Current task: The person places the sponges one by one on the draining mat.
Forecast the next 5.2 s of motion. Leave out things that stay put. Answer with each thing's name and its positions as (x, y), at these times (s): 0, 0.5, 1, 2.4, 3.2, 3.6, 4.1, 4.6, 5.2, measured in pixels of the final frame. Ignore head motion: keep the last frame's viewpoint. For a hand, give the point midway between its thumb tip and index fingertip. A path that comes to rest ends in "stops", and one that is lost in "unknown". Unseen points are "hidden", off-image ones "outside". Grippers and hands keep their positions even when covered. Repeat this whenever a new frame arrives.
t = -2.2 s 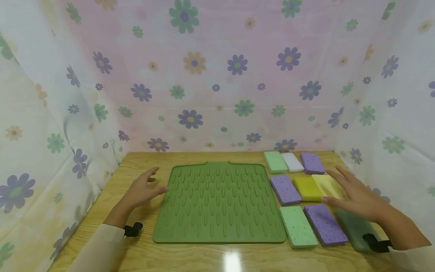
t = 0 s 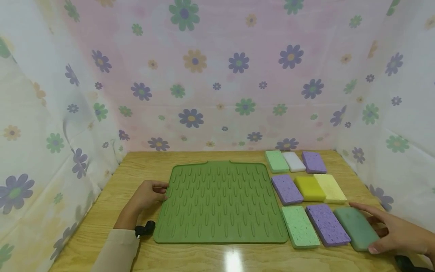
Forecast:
dark green sponge: (358, 228) (356, 227) (355, 225) (332, 201) (303, 189) (291, 185) (273, 184) (256, 180) (234, 179)
right hand: (361, 218) (361, 219) (359, 215) (339, 197) (309, 187) (297, 183) (280, 182) (262, 179) (239, 178)

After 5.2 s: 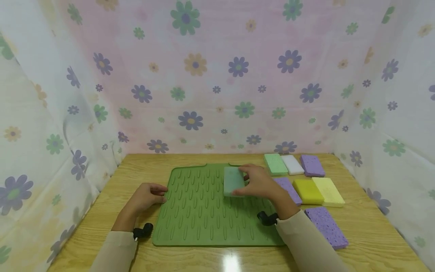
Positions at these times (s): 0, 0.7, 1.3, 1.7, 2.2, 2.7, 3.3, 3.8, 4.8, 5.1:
dark green sponge: (234, 181) (210, 179) (193, 178) (186, 178) (184, 179) (181, 180) stops
right hand: (238, 180) (214, 178) (198, 177) (191, 178) (191, 179) (190, 180) (188, 181) (190, 181) (203, 186) (209, 191)

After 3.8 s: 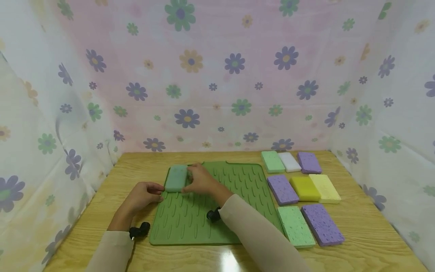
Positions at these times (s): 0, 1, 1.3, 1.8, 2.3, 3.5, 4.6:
right hand: (187, 179) (200, 184) (206, 189) (226, 194) (249, 197) (312, 199) (326, 212)

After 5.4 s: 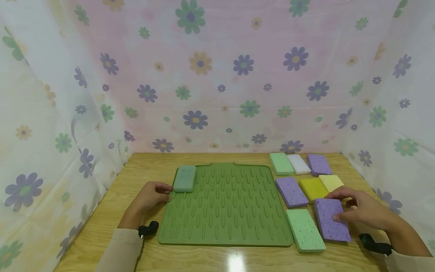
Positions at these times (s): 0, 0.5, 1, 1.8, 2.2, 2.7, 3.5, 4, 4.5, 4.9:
purple sponge: (332, 220) (330, 216) (329, 207) (307, 195) (294, 188) (276, 181) (251, 172) (238, 169) (226, 167) (219, 165)
right hand: (335, 208) (336, 203) (337, 194) (317, 184) (306, 179) (287, 172) (260, 169) (247, 168) (235, 166) (229, 165)

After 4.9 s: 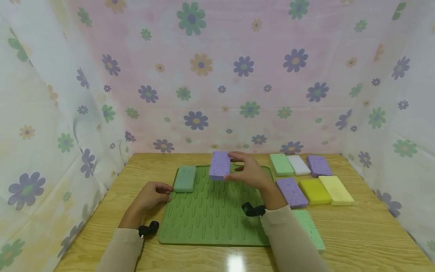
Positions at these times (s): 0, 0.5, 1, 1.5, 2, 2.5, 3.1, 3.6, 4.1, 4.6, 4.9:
purple sponge: (220, 165) (210, 170) (207, 174) (206, 176) stops
right hand: (229, 165) (220, 169) (215, 172) (214, 174) (214, 177) (213, 182) (212, 185) (212, 185) (212, 183) (214, 185) (218, 187)

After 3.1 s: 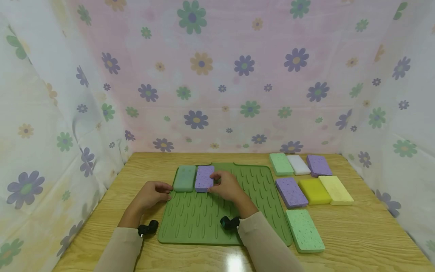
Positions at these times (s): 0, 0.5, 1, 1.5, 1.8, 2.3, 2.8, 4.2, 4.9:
right hand: (212, 184) (212, 184) (211, 182) (214, 184) (217, 187) (229, 191) (249, 194) (301, 213) (299, 215)

